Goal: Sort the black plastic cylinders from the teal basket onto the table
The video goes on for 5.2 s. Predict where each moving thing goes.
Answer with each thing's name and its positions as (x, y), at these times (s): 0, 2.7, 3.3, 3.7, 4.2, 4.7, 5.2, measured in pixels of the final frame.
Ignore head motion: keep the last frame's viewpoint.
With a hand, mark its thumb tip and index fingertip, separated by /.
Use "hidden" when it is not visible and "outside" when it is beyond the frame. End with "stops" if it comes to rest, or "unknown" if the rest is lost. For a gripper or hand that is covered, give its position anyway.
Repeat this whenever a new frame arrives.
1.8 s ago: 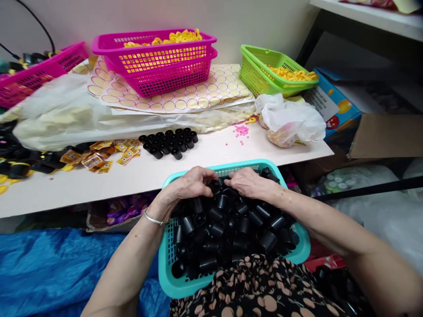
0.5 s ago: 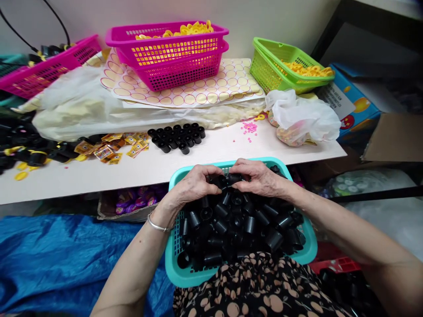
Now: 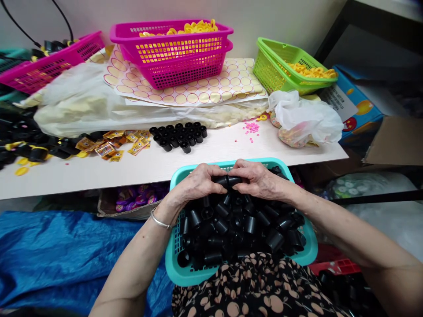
right hand: (237, 187)/(228, 181) (244, 205)/(239, 202) (240, 201)/(233, 194) (241, 188)/(235, 181) (251, 188)/(241, 182) (252, 192)/(240, 185) (220, 186)/(214, 186)

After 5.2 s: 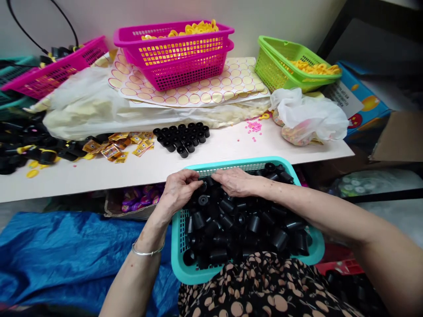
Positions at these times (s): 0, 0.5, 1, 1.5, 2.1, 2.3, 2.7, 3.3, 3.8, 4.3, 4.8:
black plastic cylinder: hidden hidden hidden hidden hidden (219, 189) (230, 185) (212, 173) (212, 180) (224, 189) (220, 191)
left hand: (202, 182)/(200, 180) (211, 193)/(216, 190) (217, 192)/(224, 185) (213, 198)/(220, 200) (213, 200)/(218, 201) (213, 197)/(216, 198) (235, 192)/(230, 180) (219, 179)/(213, 167) (223, 187)/(218, 175) (230, 200)/(229, 185) (231, 200)/(234, 189)
right hand: (224, 185)/(218, 185) (238, 189)/(234, 188) (247, 190)/(239, 191) (233, 190)/(231, 190) (229, 199)/(226, 193) (229, 195)/(229, 190) (227, 179)/(230, 181) (238, 179)/(237, 178) (243, 201)/(233, 191) (238, 198)/(236, 185) (239, 197)/(226, 187)

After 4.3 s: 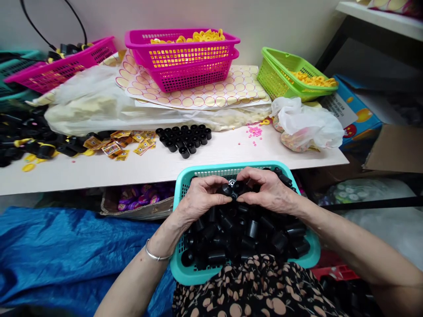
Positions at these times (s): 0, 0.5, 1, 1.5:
black plastic cylinder: (226, 189) (222, 191) (227, 185) (192, 161)
left hand: (232, 200)/(231, 186) (232, 201)/(236, 190) (237, 192)/(235, 180) (196, 161)/(191, 153)
right hand: (240, 199)/(238, 186) (240, 198)/(228, 187) (237, 196)/(226, 183) (234, 182)/(235, 168)

